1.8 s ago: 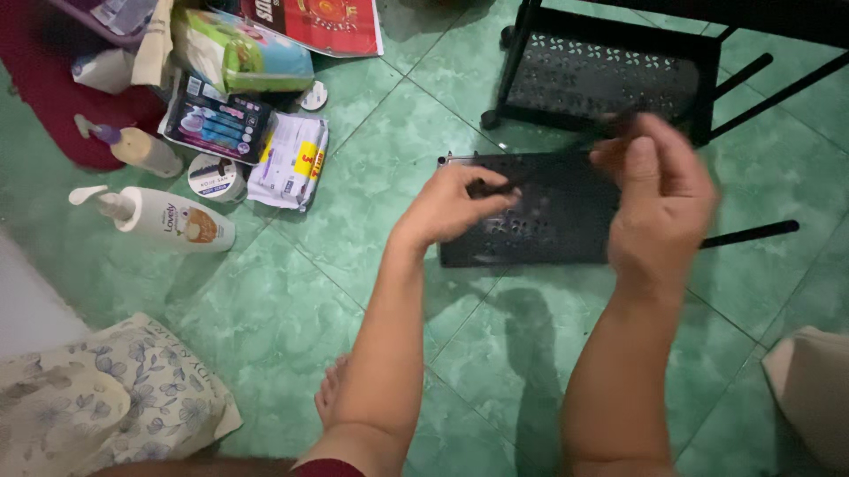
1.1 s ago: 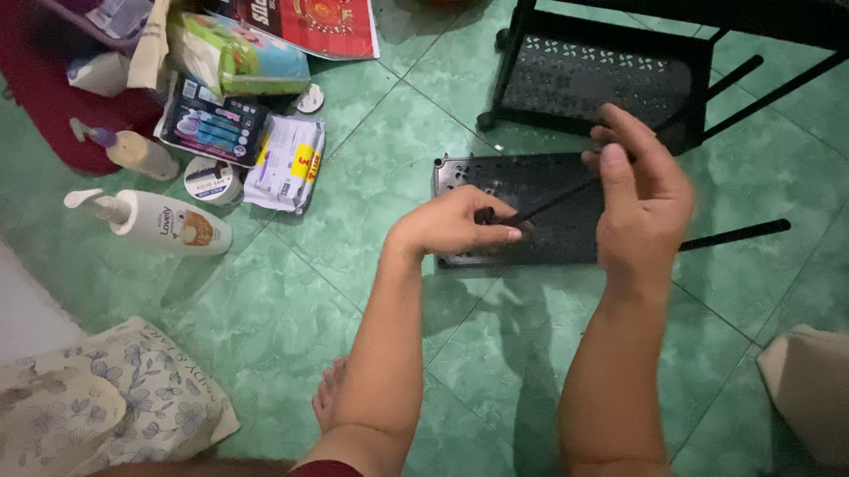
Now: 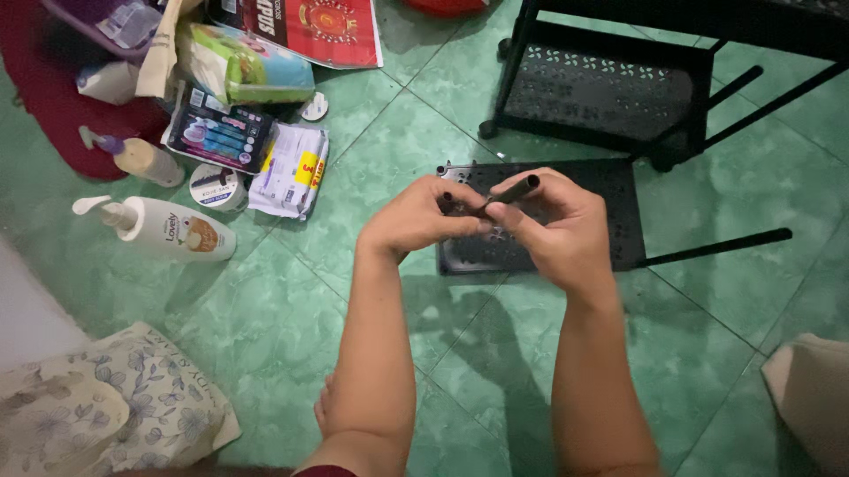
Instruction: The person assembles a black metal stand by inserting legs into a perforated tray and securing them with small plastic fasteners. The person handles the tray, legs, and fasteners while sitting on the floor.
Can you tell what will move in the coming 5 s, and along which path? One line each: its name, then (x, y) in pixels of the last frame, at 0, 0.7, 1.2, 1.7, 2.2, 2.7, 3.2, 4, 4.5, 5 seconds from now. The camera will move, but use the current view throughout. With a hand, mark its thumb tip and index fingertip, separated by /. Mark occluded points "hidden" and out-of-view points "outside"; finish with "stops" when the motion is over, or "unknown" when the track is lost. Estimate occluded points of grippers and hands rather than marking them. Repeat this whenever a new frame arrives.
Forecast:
black metal rod: (494, 203) (482, 219) (491, 211) (524, 223) (477, 264) (491, 261) (522, 225) (518, 228) (529, 225) (500, 229)
black metal rod: (446, 203) (446, 208) (430, 224) (431, 203) (442, 209) (452, 205) (491, 208) (490, 219) (496, 210) (434, 159)
left hand: (479, 231)/(486, 221) (481, 244)/(474, 232) (487, 215)/(501, 198) (393, 116)/(452, 114) (423, 127)/(431, 106) (430, 133)/(431, 104) (487, 181)/(496, 147) (419, 124)/(455, 124) (488, 184)/(506, 176) (426, 133)/(442, 116)
right hand: (495, 211)/(500, 194) (545, 179)/(544, 160) (519, 184)/(514, 181) (477, 204)/(479, 188) (445, 250)/(453, 245) (456, 231)/(445, 208) (479, 206)/(480, 205) (486, 201)/(471, 201) (490, 199)/(489, 200) (472, 240)/(476, 242)

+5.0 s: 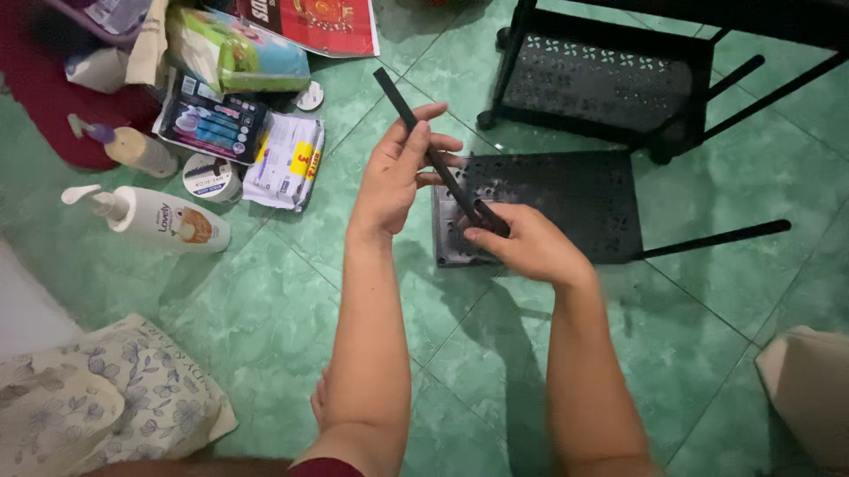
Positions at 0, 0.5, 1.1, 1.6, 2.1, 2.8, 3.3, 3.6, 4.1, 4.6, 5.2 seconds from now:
black metal rod: (497, 225) (494, 225) (519, 217) (537, 230) (533, 241) (512, 218) (517, 216) (527, 220) (546, 219) (541, 224) (537, 218)
black metal rod: (431, 154) (445, 145) (478, 130) (509, 144) (493, 127) (521, 111) (525, 109) (534, 107) (519, 130) (536, 119) (623, 113)
round pink holder with white adhesive back: (309, 95) (309, 95) hidden hidden (410, 121) (469, 169) (477, 174) (484, 166) (485, 164) (497, 178) (499, 166)
left hand: (422, 127)/(439, 110) (469, 179)/(484, 164) (335, 96)/(317, 88) (332, 96)/(315, 90) (415, 101)/(420, 104) (479, 167)/(475, 155) (477, 170)/(483, 155) (467, 171)/(475, 141) (476, 204)/(486, 123) (485, 195)/(501, 145) (485, 170)/(484, 152)
right hand: (469, 236)/(474, 239) (470, 235)/(469, 235) (497, 223)/(491, 220) (514, 233)/(511, 234) (505, 220)/(499, 214) (470, 192)/(480, 186) (487, 189)/(489, 187) (496, 186)/(499, 182) (512, 183)/(516, 177) (519, 183)/(514, 175) (523, 188)/(519, 157)

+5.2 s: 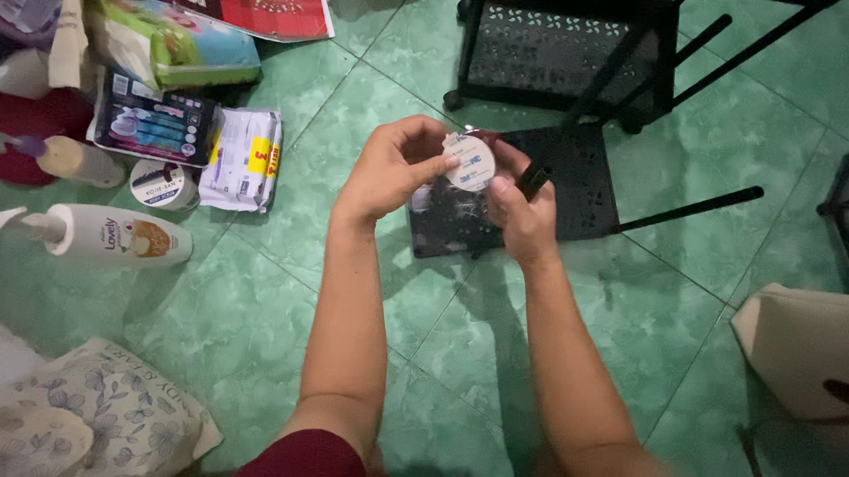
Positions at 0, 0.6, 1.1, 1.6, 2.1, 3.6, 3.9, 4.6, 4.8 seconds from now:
black metal rod: (511, 209) (508, 213) (485, 244) (482, 248) (481, 249) (490, 249) (486, 255) (497, 238) (497, 239)
black metal rod: (590, 95) (583, 91) (563, 105) (564, 108) (552, 117) (535, 101) (547, 102) (564, 96) (565, 95)
round pink holder with white adhesive back: (468, 162) (465, 161) (470, 164) (470, 170) (469, 180) (464, 187) (466, 189) (475, 180) (478, 177)
left hand: (454, 163)/(451, 145) (452, 162)/(447, 149) (444, 170)/(452, 160) (445, 172)/(461, 152) (459, 159)/(446, 184) (457, 160)/(452, 182) (464, 161)/(463, 178) (464, 169)/(459, 187) (469, 164)/(462, 186)
right hand: (494, 180)/(488, 146) (484, 171)/(482, 173) (500, 169)/(499, 180) (496, 173)/(505, 192) (492, 177)/(502, 195) (486, 188)/(492, 192) (490, 186)/(494, 192) (497, 174)/(502, 182) (500, 170)/(505, 180)

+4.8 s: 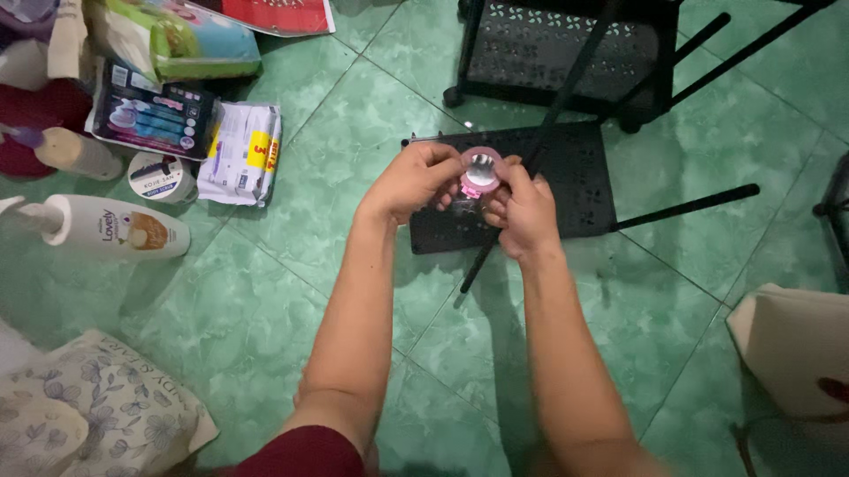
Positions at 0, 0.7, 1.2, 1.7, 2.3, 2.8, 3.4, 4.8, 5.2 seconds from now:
black metal rod: (497, 235) (492, 243) (494, 235) (487, 243) (490, 249) (494, 248) (495, 248) (480, 253) (481, 265)
black metal rod: (568, 90) (554, 91) (581, 88) (576, 103) (554, 117) (551, 103) (546, 102) (452, 120) (386, 181)
round pink holder with white adhesive back: (479, 172) (471, 187) (480, 187) (482, 182) (465, 154) (432, 129) (352, 110) (278, 87) (278, 87)
left hand: (470, 159)/(463, 181) (483, 182)/(481, 170) (479, 188)/(487, 159) (475, 152)/(489, 155) (458, 162)/(456, 159) (426, 143)/(424, 134) (340, 116)/(339, 109) (481, 131)/(479, 124) (337, 102)/(320, 72)
right hand: (502, 165)/(507, 175) (495, 173)/(500, 188) (504, 163)/(497, 176) (505, 162)/(501, 182) (507, 162)/(490, 181) (502, 167)/(487, 180) (499, 165)/(484, 183) (438, 210)/(439, 219) (422, 234)/(420, 244)

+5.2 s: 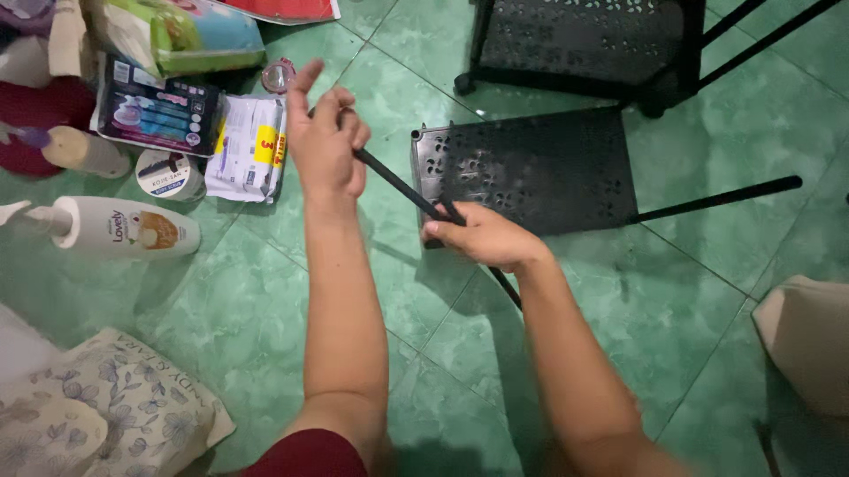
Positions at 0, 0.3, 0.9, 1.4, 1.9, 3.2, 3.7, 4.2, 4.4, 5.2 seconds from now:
black metal rod: (488, 261) (505, 239) (496, 244) (494, 231) (486, 199) (418, 239) (426, 254) (426, 253) (423, 241) (425, 194)
black metal rod: (389, 176) (414, 159) (416, 142) (388, 143) (401, 140) (405, 116) (470, 162) (473, 169) (453, 137) (406, 143)
left hand: (337, 96)/(318, 65) (365, 117)/(353, 87) (422, 126)/(423, 108) (376, 96)/(400, 162) (427, 141)/(426, 152) (439, 138)/(443, 118) (482, 198)/(483, 165) (486, 205)/(485, 175) (475, 169)/(471, 141) (419, 167)/(403, 162)
right hand: (426, 230)/(425, 240) (454, 208)/(451, 209) (460, 199)/(441, 220) (556, 132)/(518, 151) (534, 139)/(488, 159) (389, 230)/(387, 236) (402, 240)/(391, 228) (401, 241)/(395, 242) (403, 244)/(403, 224) (409, 217)/(410, 200)

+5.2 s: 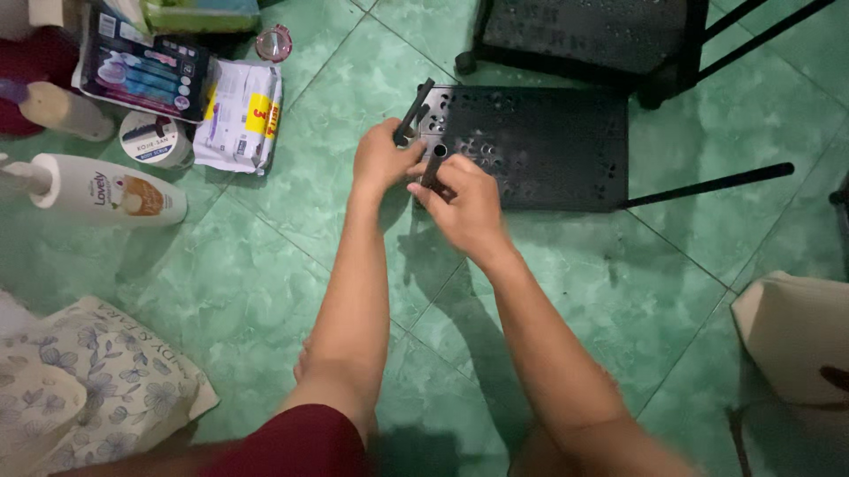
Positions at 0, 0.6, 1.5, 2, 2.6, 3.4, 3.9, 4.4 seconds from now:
black metal rod: (431, 170) (424, 179) (442, 142) (470, 25) (459, 13) (426, 6) (422, 11) (474, 38)
black metal rod: (410, 117) (405, 126) (384, 120) (382, 110) (380, 104) (369, 98) stops
left hand: (422, 144)/(405, 137) (429, 149)/(411, 150) (412, 133)/(400, 150) (414, 105)/(407, 140) (415, 103)/(404, 136) (408, 105)/(397, 130) stops
right hand: (413, 193)/(415, 175) (403, 199)/(413, 181) (434, 158)/(431, 135) (462, 27)/(464, 10) (449, 17)/(451, 4) outside outside outside/(496, 44)

